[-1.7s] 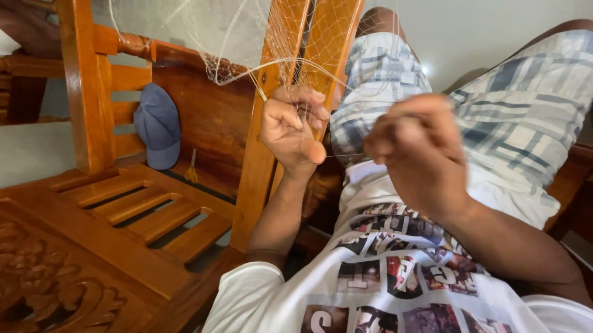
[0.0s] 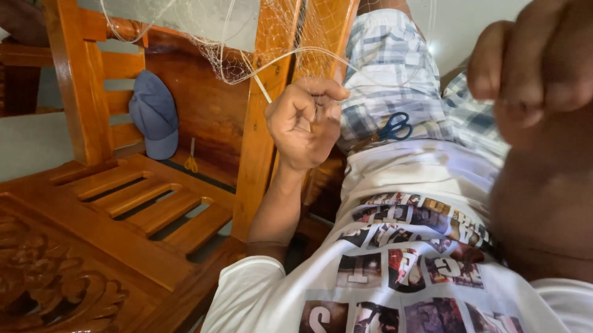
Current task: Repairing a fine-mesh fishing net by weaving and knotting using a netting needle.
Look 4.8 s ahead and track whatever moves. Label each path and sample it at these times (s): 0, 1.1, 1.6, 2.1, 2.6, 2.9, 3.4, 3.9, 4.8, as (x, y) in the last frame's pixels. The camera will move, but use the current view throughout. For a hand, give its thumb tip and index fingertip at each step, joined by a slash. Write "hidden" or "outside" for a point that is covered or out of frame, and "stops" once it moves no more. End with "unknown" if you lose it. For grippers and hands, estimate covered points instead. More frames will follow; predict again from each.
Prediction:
fine-mesh fishing net: (296, 46) (296, 46) (289, 43) (289, 26) (279, 31) (284, 33) (296, 49) (293, 53) (282, 47)
teal netting needle: hidden (516, 134) hidden hidden hidden hidden (409, 117) (397, 112) (388, 94)
metal nail clipper: (361, 145) (361, 145) (361, 145) hidden hidden hidden (360, 116) (351, 104) (344, 84)
small blue-handled scissors: (393, 129) (393, 129) (393, 129) (393, 129) (390, 140) (388, 148) (385, 163) (389, 155) (388, 139)
left hand: (335, 105)/(312, 121) (338, 86)/(309, 116) (314, 81)/(295, 93) (314, 73)/(296, 89) (306, 82)/(287, 97) (327, 84)/(303, 92) (352, 103)/(326, 130) (337, 105)/(323, 131) (330, 100)/(317, 114)
right hand: (583, 92)/(560, 109) (424, 142)/(381, 140) (366, 113)/(388, 93) (362, 148)/(365, 155) (372, 135)/(367, 136) (366, 138)/(356, 139) (348, 138)/(347, 137) (356, 122)/(347, 112) (349, 97)/(338, 97)

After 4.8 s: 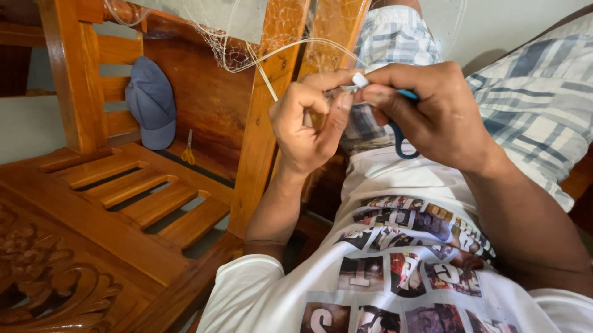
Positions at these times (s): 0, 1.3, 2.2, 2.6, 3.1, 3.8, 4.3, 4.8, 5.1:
fine-mesh fishing net: (296, 39) (271, 44) (292, 47) (292, 44) (243, 38) (254, 11) (272, 15) (297, 23) (304, 21)
teal netting needle: (406, 94) (412, 133) (399, 139) (375, 150) (369, 139) (363, 125) (360, 95) (375, 98) (377, 99)
metal nail clipper: (359, 82) (343, 121) (343, 115) (340, 110) (331, 116) (321, 122) (314, 86) (328, 87) (332, 86)
left hand: (344, 98)/(328, 112) (303, 129)/(302, 134) (333, 133)/(328, 129) (336, 127)/(329, 124) (237, 82)/(248, 89) (269, 83)/(234, 59) (292, 92)/(254, 63) (312, 86)/(287, 61) (316, 87)/(294, 63)
right hand: (364, 96)/(351, 95) (343, 133)/(351, 113) (347, 126)/(352, 101) (351, 108)/(345, 91) (368, 149)/(363, 146) (328, 133)/(322, 122) (315, 102)/(314, 99) (329, 99)/(325, 95) (333, 100)/(326, 94)

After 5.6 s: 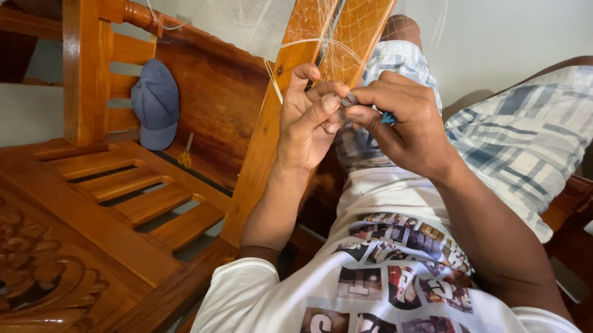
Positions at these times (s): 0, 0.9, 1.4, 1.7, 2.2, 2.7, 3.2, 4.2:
fine-mesh fishing net: (329, 42) (321, 44) (325, 47) (327, 53) (328, 55) (324, 50) (323, 50) (339, 38)
teal netting needle: (387, 118) (407, 105) (388, 139) (394, 139) (389, 140) (395, 148) (371, 152) (427, 96)
metal nail clipper: (349, 100) (364, 91) (351, 121) (351, 133) (347, 133) (349, 130) (344, 117) (413, 87)
small blue-handled scissors: hidden (378, 124) (379, 156) (380, 176) (372, 179) hidden hidden (401, 146)
left hand: (333, 101)/(315, 80) (325, 97)/(302, 83) (319, 98)/(302, 80) (325, 113)/(309, 89) (329, 118)/(314, 91) (325, 106)/(300, 89) (326, 105)/(300, 90) (294, 85)/(282, 49)
right hand: (349, 112)/(343, 109) (360, 102)/(353, 94) (351, 134)/(344, 114) (353, 149)/(343, 142) (351, 147)/(339, 145) (342, 139)/(345, 127) (341, 126)/(346, 113) (368, 94)/(370, 97)

